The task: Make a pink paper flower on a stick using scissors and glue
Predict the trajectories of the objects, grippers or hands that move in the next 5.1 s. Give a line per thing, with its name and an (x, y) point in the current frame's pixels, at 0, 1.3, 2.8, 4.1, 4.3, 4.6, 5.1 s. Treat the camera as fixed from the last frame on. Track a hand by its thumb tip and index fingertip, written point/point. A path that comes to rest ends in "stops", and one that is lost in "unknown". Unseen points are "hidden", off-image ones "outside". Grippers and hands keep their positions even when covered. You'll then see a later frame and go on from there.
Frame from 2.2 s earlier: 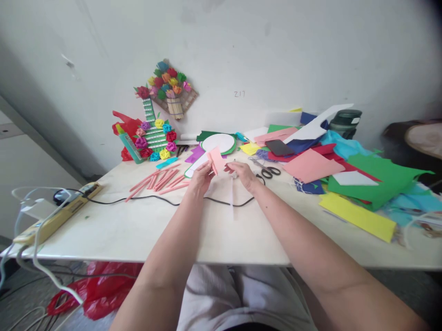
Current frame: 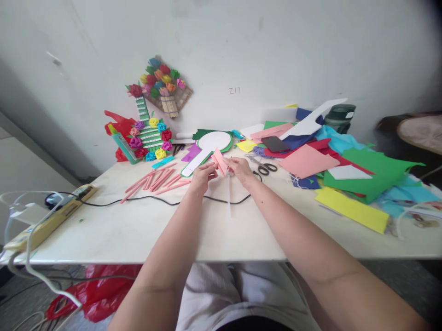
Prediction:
right hand: (223, 159)/(226, 168) (220, 171)/(220, 169) (219, 167)/(225, 174) (217, 169)/(225, 175) (216, 169)/(223, 175) (217, 167)/(222, 175) (219, 174)/(223, 180)

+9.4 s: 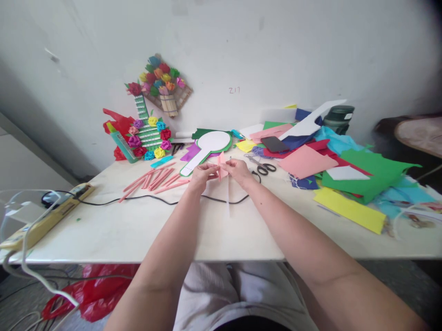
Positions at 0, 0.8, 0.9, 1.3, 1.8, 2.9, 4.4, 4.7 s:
pink paper piece on a rolled stick: (223, 165) (226, 172) (226, 172) (227, 172) (226, 169) (208, 159) (200, 155) (200, 155)
black-handled scissors: (261, 167) (261, 167) (261, 167) (261, 167) (261, 167) (253, 157) (227, 172) (227, 172)
left hand: (219, 167)/(217, 169) (224, 169)/(222, 171) (224, 170)/(222, 172) (225, 172)/(223, 174) (224, 170)/(220, 173) (207, 162)/(206, 163) (200, 161)/(200, 160) (200, 161)/(200, 160)
right hand: (220, 165)/(224, 169) (224, 164)/(226, 169) (224, 164)/(226, 169) (223, 164)/(225, 169) (237, 152)/(235, 158) (252, 161)/(254, 156) (226, 178)/(232, 179) (225, 177)/(232, 179)

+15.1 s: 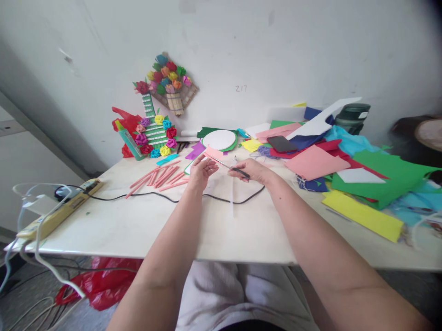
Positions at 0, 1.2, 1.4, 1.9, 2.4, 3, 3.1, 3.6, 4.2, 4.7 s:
left hand: (210, 160)/(207, 154) (211, 161)/(209, 161) stops

